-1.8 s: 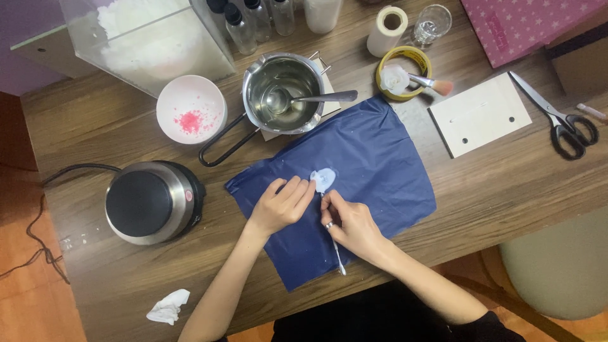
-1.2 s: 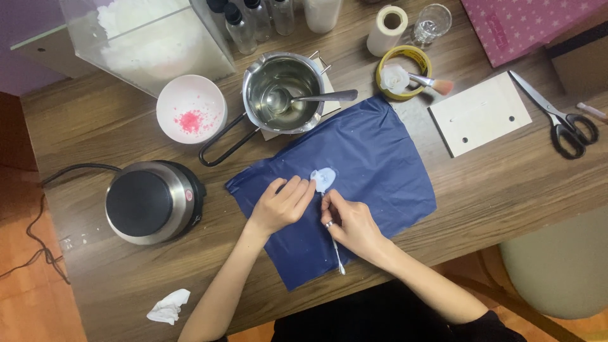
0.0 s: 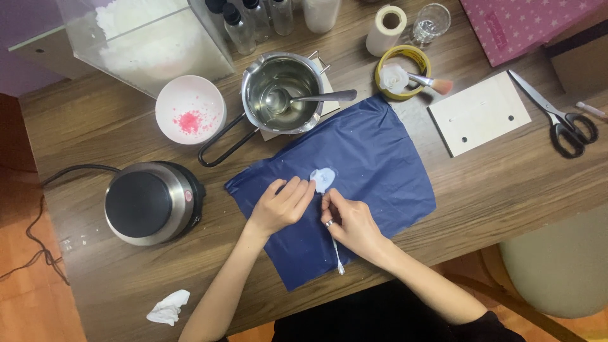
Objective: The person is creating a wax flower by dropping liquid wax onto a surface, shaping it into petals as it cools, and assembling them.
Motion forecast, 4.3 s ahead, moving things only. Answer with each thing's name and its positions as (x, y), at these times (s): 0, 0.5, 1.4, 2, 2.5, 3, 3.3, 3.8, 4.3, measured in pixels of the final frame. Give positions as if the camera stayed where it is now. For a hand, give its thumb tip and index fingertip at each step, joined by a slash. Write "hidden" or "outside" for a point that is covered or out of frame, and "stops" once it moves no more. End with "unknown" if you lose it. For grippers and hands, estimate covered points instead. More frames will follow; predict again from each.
slim metal sculpting spatula: (332, 231) (332, 231) (341, 238) (342, 240) (348, 237) (350, 234) (352, 235) (354, 233) (358, 232)
right hand: (325, 213)/(325, 211) (326, 213)/(326, 211) (334, 230)/(335, 228) (335, 229)/(329, 215) (339, 225)/(334, 212) (342, 224)/(335, 211) (343, 225)/(337, 211) (345, 223)/(338, 209) (348, 221)/(340, 208)

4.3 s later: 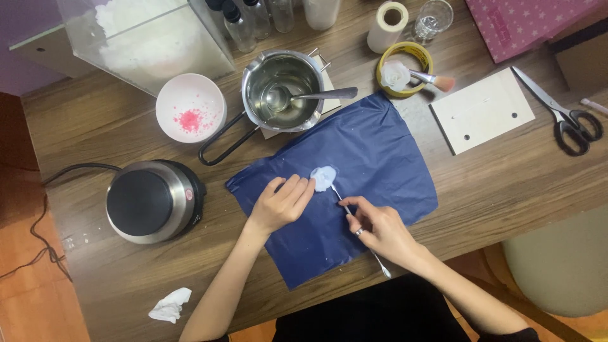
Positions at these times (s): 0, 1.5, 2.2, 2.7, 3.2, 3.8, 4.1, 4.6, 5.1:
slim metal sculpting spatula: (360, 231) (367, 225) (367, 219) (369, 223) (370, 212) (372, 209) (369, 212) (368, 207) (371, 205)
right hand: (349, 220)/(341, 206) (356, 214)/(348, 203) (357, 209)/(349, 198) (356, 214)/(347, 200) (356, 203)/(348, 191) (358, 199)/(349, 186) (350, 203)/(346, 197) (351, 196)/(343, 185) (354, 193)/(345, 182)

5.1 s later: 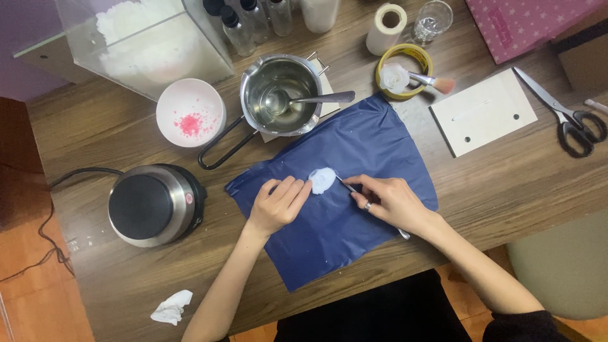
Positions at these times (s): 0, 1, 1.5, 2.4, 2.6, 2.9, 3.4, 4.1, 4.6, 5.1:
thin white wax petal: (322, 181) (322, 180) (320, 181) (297, 180) (291, 179) (290, 178) (299, 187) (307, 178) (296, 179) (290, 172)
left hand: (306, 184)/(311, 185) (306, 183)/(310, 184) (303, 183)/(310, 184) (286, 179)/(290, 181) (278, 176)/(285, 180) (272, 176)/(282, 181) (261, 181)/(268, 164) (301, 172)/(312, 166) (287, 168)/(301, 162) (283, 161)/(298, 154)
right hand: (354, 194)/(345, 183) (358, 193)/(350, 182) (360, 194)/(351, 182) (347, 184)/(348, 177) (321, 169)/(313, 166) (299, 168)/(285, 171) (313, 178)/(314, 176) (298, 174)/(299, 171) (290, 167)/(295, 163) (282, 138)/(292, 133)

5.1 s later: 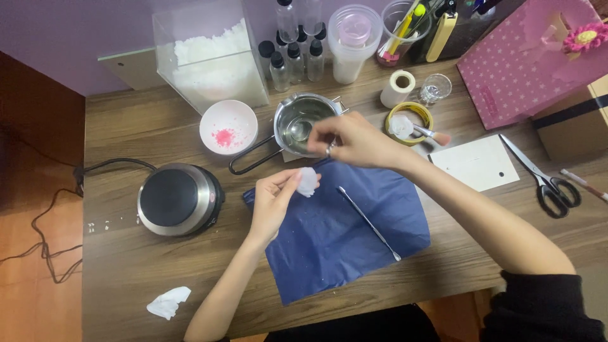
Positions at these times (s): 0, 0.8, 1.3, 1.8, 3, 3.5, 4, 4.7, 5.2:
thin white wax petal: (307, 181) (285, 173) (289, 176) (312, 182) (305, 185) (300, 189) (298, 189) (298, 182) (303, 186)
slim metal sculpting spatula: (369, 223) (369, 223) (369, 223) (369, 223) (369, 223) (369, 223) (369, 223) (368, 220) (358, 173)
left hand: (303, 171)/(315, 168) (277, 175)/(283, 160) (285, 180)/(281, 160) (304, 181)/(310, 171) (310, 186)/(310, 172) (312, 188)/(314, 184) (311, 187)/(315, 184) (305, 177)/(310, 169) (306, 184)/(311, 176)
right hand: (306, 152)/(314, 150) (300, 157)/(301, 157) (301, 178)/(302, 176) (319, 170)/(318, 169) (312, 173)/(312, 173) (311, 178)/(313, 180) (310, 177)/(312, 179) (352, 207)/(361, 202) (329, 176)/(319, 170)

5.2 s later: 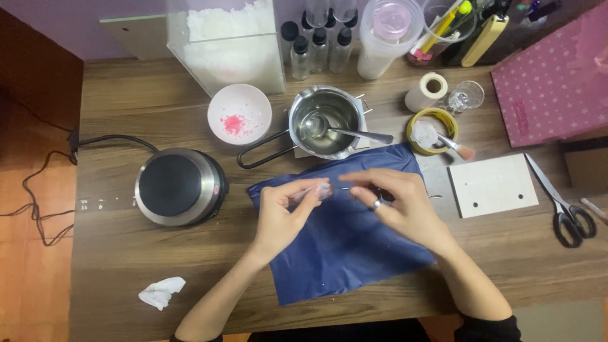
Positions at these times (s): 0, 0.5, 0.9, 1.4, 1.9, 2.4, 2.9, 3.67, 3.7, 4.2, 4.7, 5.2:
right hand: (351, 187)/(340, 179) (342, 195)/(337, 191) (341, 194)/(338, 193) (342, 194)/(337, 194) (341, 193)/(337, 193) (342, 197)/(336, 177) (342, 196)/(328, 185) (340, 196)/(327, 187) (341, 196)/(327, 187) (341, 196)/(330, 188) (341, 196)/(329, 190) (341, 191)/(328, 188)

